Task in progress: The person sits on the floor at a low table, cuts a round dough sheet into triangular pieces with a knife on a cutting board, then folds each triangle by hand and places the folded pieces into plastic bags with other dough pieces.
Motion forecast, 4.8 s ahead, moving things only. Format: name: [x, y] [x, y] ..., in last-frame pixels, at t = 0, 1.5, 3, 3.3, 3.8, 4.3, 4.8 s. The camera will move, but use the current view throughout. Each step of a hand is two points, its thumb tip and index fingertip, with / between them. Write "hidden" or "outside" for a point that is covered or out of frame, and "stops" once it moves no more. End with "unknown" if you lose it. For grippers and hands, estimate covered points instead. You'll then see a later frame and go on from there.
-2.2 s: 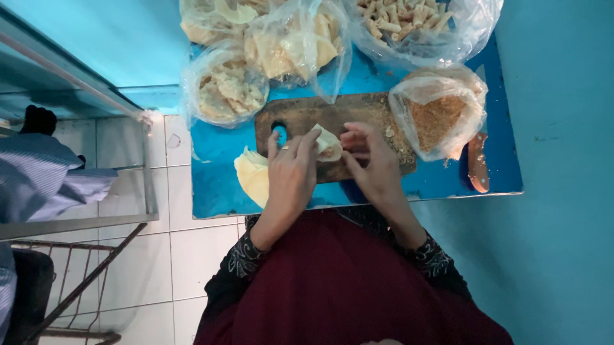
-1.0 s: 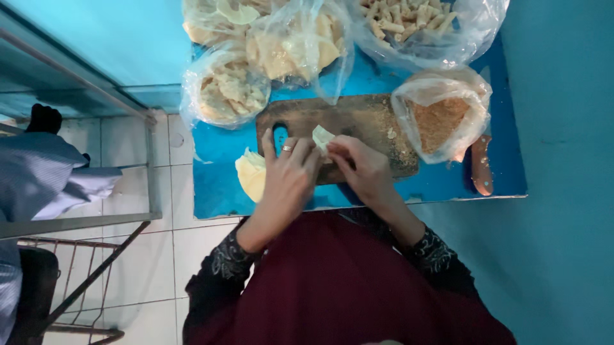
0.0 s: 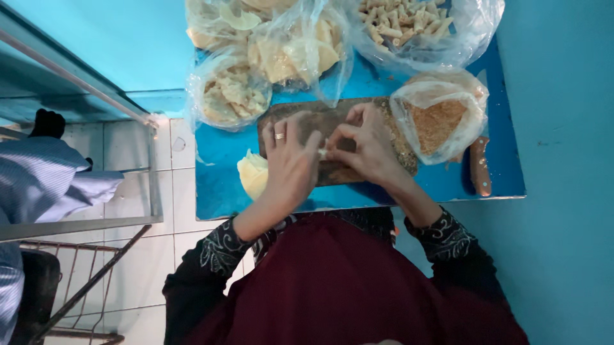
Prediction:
left hand: [317, 153]/[318, 142] [319, 169]/[318, 159] [292, 141]/[291, 119] [317, 162]/[324, 144] [321, 157]/[315, 149] [284, 160]/[270, 133] [232, 165]/[219, 148]
right hand: [327, 156]/[334, 146] [331, 164]/[332, 155] [325, 159]/[318, 145] [335, 157]/[331, 153] [329, 164]/[326, 145] [401, 66]/[403, 30] [255, 195]/[260, 173]

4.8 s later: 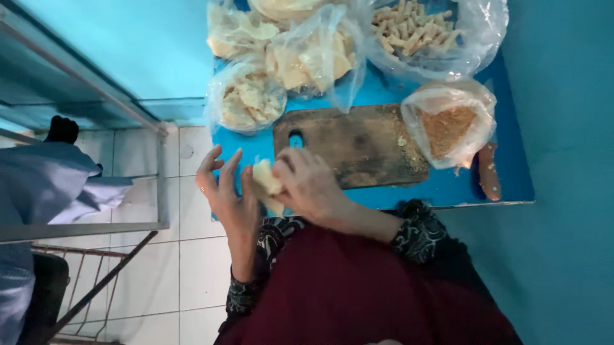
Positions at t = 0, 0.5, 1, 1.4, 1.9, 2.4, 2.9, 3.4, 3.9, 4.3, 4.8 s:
stack of triangular dough sheets: [268, 184] [403, 137] [318, 158] [320, 163] [264, 164] [260, 169] [255, 169] stops
triangular dough wrapper: hidden hidden hidden hidden [384, 135] [344, 155] [340, 158] [339, 156] stops
left hand: [250, 167]/[239, 150] [265, 169]/[253, 152] [312, 175]/[310, 166] [321, 177]/[312, 166] [268, 168]/[237, 149] [262, 170]/[232, 153] [325, 163]/[314, 156] [324, 164]/[319, 152] [329, 181]/[335, 163] stops
right hand: [270, 197]/[276, 176] [404, 141]/[419, 120] [338, 161]/[347, 131] [343, 166]/[345, 151] [413, 129]/[402, 119] [352, 174]/[343, 157] [352, 154]/[351, 138] [358, 155]/[358, 141] [356, 130]/[326, 107] [285, 95]/[271, 85] [286, 82]/[265, 79]

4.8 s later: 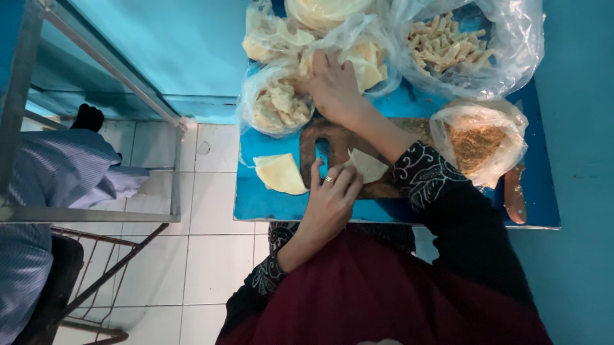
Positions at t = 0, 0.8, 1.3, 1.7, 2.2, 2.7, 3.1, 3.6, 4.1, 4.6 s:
left hand: [349, 192]/[358, 174] [349, 192]/[359, 176] [350, 192]/[359, 176] [347, 195]/[357, 176] [345, 198]/[353, 179] [344, 197]/[350, 183] [339, 192]/[344, 181] [338, 179]/[335, 173] [341, 177]/[340, 172] [344, 175]/[341, 162]
right hand: [315, 91]/[294, 87] [319, 96]/[308, 105] [324, 108]/[317, 115] [350, 134]/[346, 137] [368, 182]/[357, 159] [362, 188]/[354, 163] [456, 177]/[444, 153] [461, 164]/[463, 147] [419, 163]/[428, 154] [386, 176]/[385, 163]

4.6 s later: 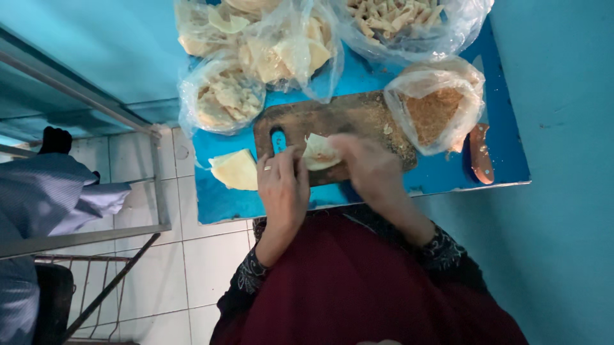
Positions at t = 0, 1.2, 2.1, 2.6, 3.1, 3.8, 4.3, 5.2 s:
triangular dough wrapper: [320, 152] [328, 150] [328, 146] [327, 148] [327, 159] stops
left hand: [302, 160]/[295, 147] [319, 158]/[318, 140] [325, 156]/[323, 152] [319, 169]/[319, 155] [321, 175]/[319, 168] [321, 176]/[317, 168] [320, 165]/[311, 159] [321, 156]/[311, 148]
right hand: [342, 154]/[337, 141] [341, 151]/[352, 123] [336, 154]/[342, 137] [346, 174]/[336, 150] [335, 175]/[333, 168] [338, 171]/[341, 163] [336, 164]/[338, 158] [332, 151]/[334, 138]

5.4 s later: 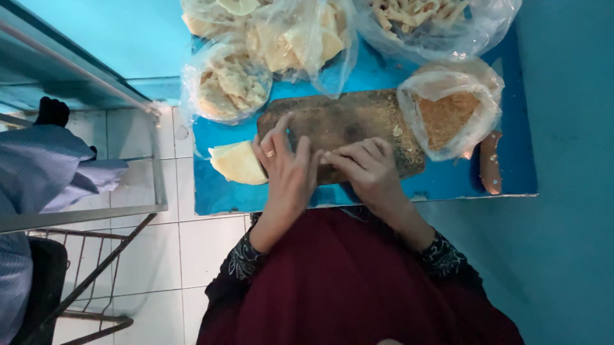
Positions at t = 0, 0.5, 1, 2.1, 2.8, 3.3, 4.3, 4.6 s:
triangular dough wrapper: [325, 156] [331, 158] [330, 159] hidden outside [409, 33] [366, 116] [329, 156]
left hand: [317, 152]/[309, 143] [323, 163]/[322, 154] [319, 165]/[317, 158] [231, 163]/[219, 150] [214, 173]/[205, 163] [216, 174]/[209, 166] [214, 180]/[206, 170] [263, 184]/[254, 170]
right hand: [338, 168]/[327, 156] [342, 157]/[333, 151] [342, 161]/[330, 141] [444, 18]/[440, 3] [429, 0]/outside [417, 14]/outside [386, 119]/[403, 84] [345, 153]/[345, 135]

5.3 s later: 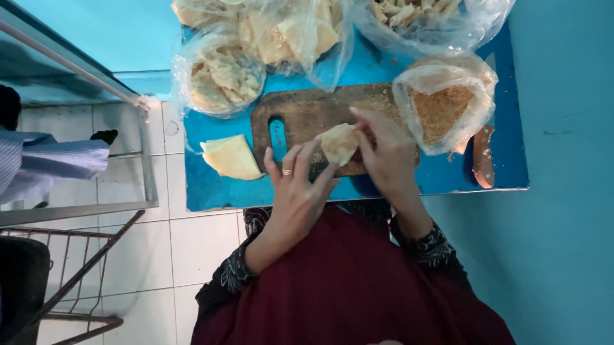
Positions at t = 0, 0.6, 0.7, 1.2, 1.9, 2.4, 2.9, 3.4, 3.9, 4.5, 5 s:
triangular dough wrapper: [339, 144] [338, 153] [337, 154] [340, 154] [336, 152] [335, 155] [335, 152] [342, 151] [343, 149] [340, 150] [326, 139]
left hand: [335, 183]/[333, 164] [332, 181]/[326, 174] [332, 180]/[325, 172] [332, 185]/[326, 174] [330, 186]/[326, 170] [330, 187]/[327, 169] [332, 186]/[328, 170] [289, 175]/[281, 174] [264, 184]/[254, 171] [238, 163]/[219, 152] [227, 169]/[195, 153]
right hand: [354, 132]/[353, 109] [337, 158]/[320, 118] [339, 147]/[319, 121] [342, 151]/[335, 127] [346, 154]/[340, 145] [337, 143]/[328, 127] [343, 143]/[335, 131] [368, 150]/[361, 137] [394, 134]/[393, 115] [347, 135]/[334, 115] [332, 128]/[318, 115]

